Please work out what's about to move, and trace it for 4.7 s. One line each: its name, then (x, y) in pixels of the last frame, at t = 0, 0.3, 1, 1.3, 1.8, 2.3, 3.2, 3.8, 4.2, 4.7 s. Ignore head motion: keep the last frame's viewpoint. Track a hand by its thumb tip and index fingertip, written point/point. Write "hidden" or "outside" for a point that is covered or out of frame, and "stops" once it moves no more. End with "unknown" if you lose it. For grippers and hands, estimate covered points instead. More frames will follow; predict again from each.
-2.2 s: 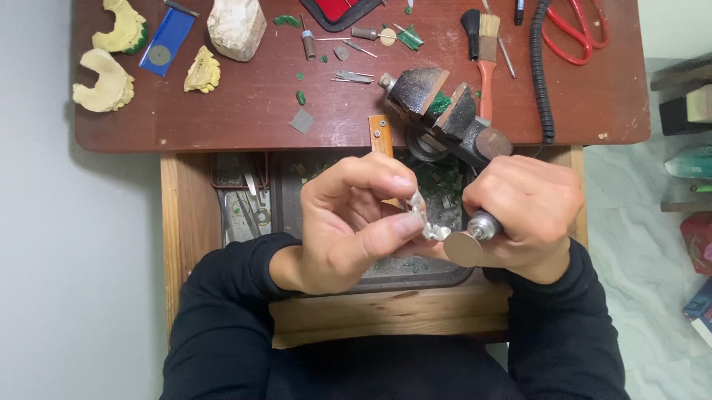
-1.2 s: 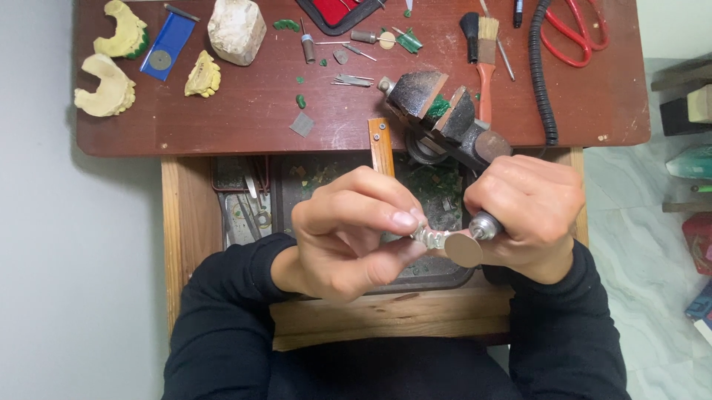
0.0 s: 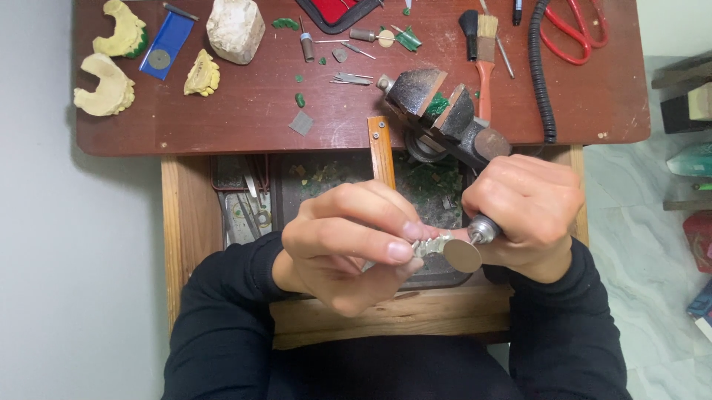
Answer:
silver dental grill: (429, 246) (424, 250) (437, 238) (439, 236) (435, 235) (432, 250) (429, 254) (436, 260) (433, 263) (436, 266)
rotary handpiece with sanding disc: (483, 229) (474, 227) (542, 260) (545, 269) (540, 268) (486, 228) (478, 225) stops
left hand: (415, 256)/(401, 254) (420, 257)/(404, 256) (420, 251)/(404, 261) (418, 246)/(405, 239) (429, 254)/(409, 220) (433, 265)/(415, 259) (439, 269)/(414, 254) (444, 271)/(425, 261) (437, 275)/(417, 265) (444, 285)/(419, 276)
right hand: (445, 237)/(481, 214) (437, 234)/(471, 212) (446, 234)/(454, 204) (445, 237)/(455, 208) (445, 236)/(450, 212) (457, 244)/(478, 212) (431, 228)/(475, 210) (430, 228)/(474, 205) (427, 221)/(475, 210) (408, 215)/(485, 212)

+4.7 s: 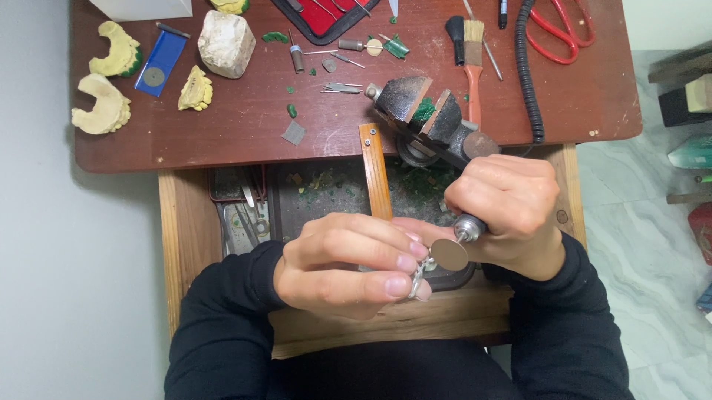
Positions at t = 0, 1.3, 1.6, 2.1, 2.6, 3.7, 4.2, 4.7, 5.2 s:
left hand: (429, 290)/(402, 283) (430, 283)/(391, 276) (429, 285)/(394, 279) (420, 279)/(398, 259) (416, 269)/(400, 247) (419, 286)/(399, 290) (418, 292)/(404, 294) (424, 295)/(401, 292) (431, 286)/(402, 296)
right hand: (397, 222)/(472, 216) (413, 233)/(459, 216) (423, 230)/(463, 218) (412, 230)/(461, 214) (410, 230)/(460, 216) (433, 243)/(459, 218) (433, 234)/(463, 218) (427, 229)/(462, 219) (407, 215)/(467, 218)

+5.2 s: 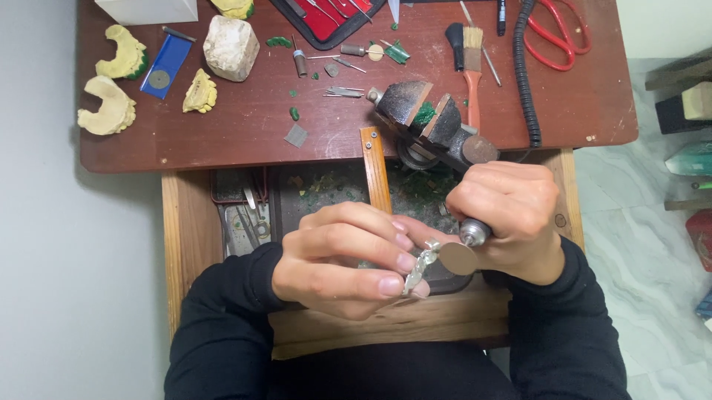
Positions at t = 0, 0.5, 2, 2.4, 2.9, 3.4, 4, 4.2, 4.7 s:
silver dental grill: (419, 267) (416, 268) (431, 217) (432, 241) (425, 243) (430, 269) (420, 270) (419, 273) (416, 277)
rotary handpiece with sanding disc: (475, 231) (471, 237) (535, 274) (544, 303) (538, 294) (541, 311) (476, 246) (475, 246) (469, 245)
left hand: (431, 285)/(402, 293) (425, 290)/(389, 277) (379, 210)/(383, 183) (407, 257)/(397, 209) (414, 265)/(408, 225) (431, 288)/(419, 250) (431, 286)/(402, 254) (434, 291)/(402, 260) (435, 281)/(406, 262)
right hand: (407, 215)/(466, 219) (399, 223)/(471, 230) (432, 234)/(451, 218) (432, 252)/(451, 236) (433, 252)/(445, 232) (437, 271)/(443, 251) (446, 263)/(470, 234) (440, 258)/(467, 231) (429, 253)/(466, 231)

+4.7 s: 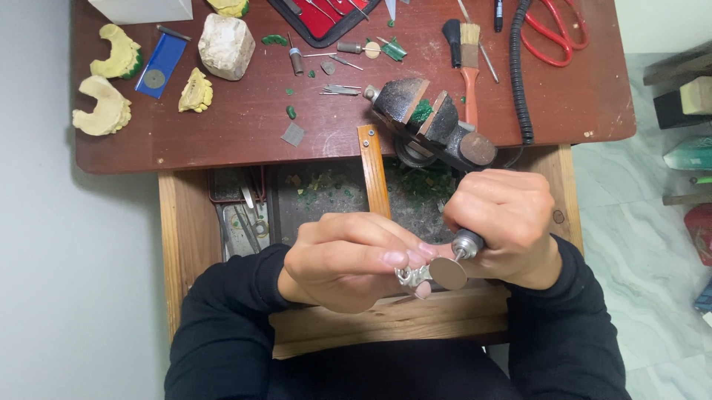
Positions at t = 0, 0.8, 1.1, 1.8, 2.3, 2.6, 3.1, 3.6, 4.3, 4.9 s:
silver dental grill: (414, 276) (414, 281) (414, 277) (418, 277) (419, 276) (422, 276) (424, 277) (413, 265) (426, 256) (431, 269)
rotary handpiece with sanding disc: (467, 243) (468, 243) (472, 241) (468, 249) (468, 245) (472, 242) (478, 244) (480, 238) (548, 281) (553, 291)
left hand: (433, 279)/(403, 261) (431, 285)/(399, 270) (430, 287)/(397, 264) (430, 287)/(410, 263) (428, 285)/(411, 256) (430, 288)/(410, 258) (426, 287)/(406, 258) (418, 282)/(395, 262) (389, 272)/(407, 239) (416, 294)/(409, 260)
right hand: (427, 251)/(464, 229) (428, 250)/(464, 230) (432, 253)/(468, 228) (421, 258)/(468, 236) (422, 258)/(470, 233) (423, 255)/(471, 228) (420, 254)/(472, 231) (432, 243)/(471, 227) (440, 249)/(442, 227) (441, 261)/(442, 239)

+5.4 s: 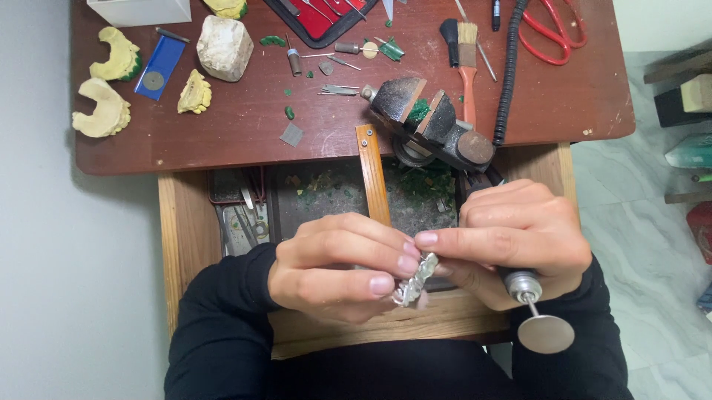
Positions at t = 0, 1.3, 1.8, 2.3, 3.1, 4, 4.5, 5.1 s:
silver dental grill: (416, 281) (410, 280) (408, 269) (413, 279) stops
rotary handpiece with sanding disc: (522, 281) (466, 241) (450, 232) (455, 236) (461, 241) stops
left hand: (401, 288)/(384, 284) (405, 283)/(397, 285) (402, 279)/(396, 270) (403, 283)/(398, 284) (396, 285)/(402, 288) (400, 280)/(394, 285) (415, 296)/(400, 281) (390, 285)/(397, 290)
right hand: (426, 256)/(421, 238) (414, 286)/(458, 234) (395, 266)/(443, 229) (415, 236)/(454, 231) (417, 245)/(462, 235) (404, 258)/(453, 243) (426, 232)/(464, 235) (411, 261)/(457, 241)

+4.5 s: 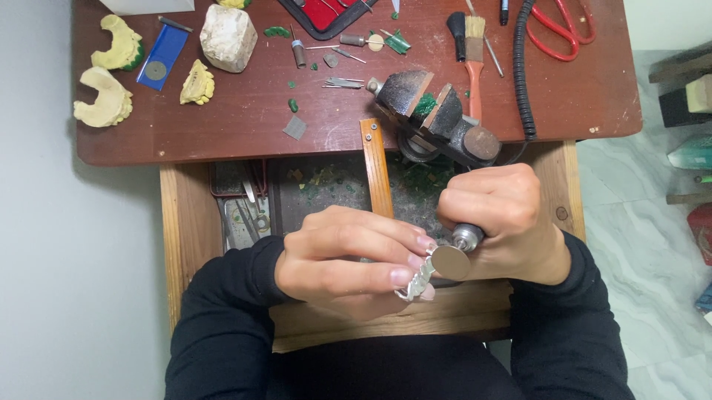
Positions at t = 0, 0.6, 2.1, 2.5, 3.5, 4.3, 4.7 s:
silver dental grill: (419, 278) (419, 278) (412, 276) (413, 265) (417, 253) stops
left hand: (423, 290)/(407, 275) (397, 279)/(404, 284) (423, 281)/(407, 262) (418, 274)/(407, 243) (413, 265)/(412, 224) stops
right hand: (433, 226)/(471, 230) (418, 256)/(463, 236) (424, 251)/(473, 235) (420, 245)/(471, 232) (420, 242)/(470, 230) (421, 245)/(469, 235) (419, 248)/(468, 233)

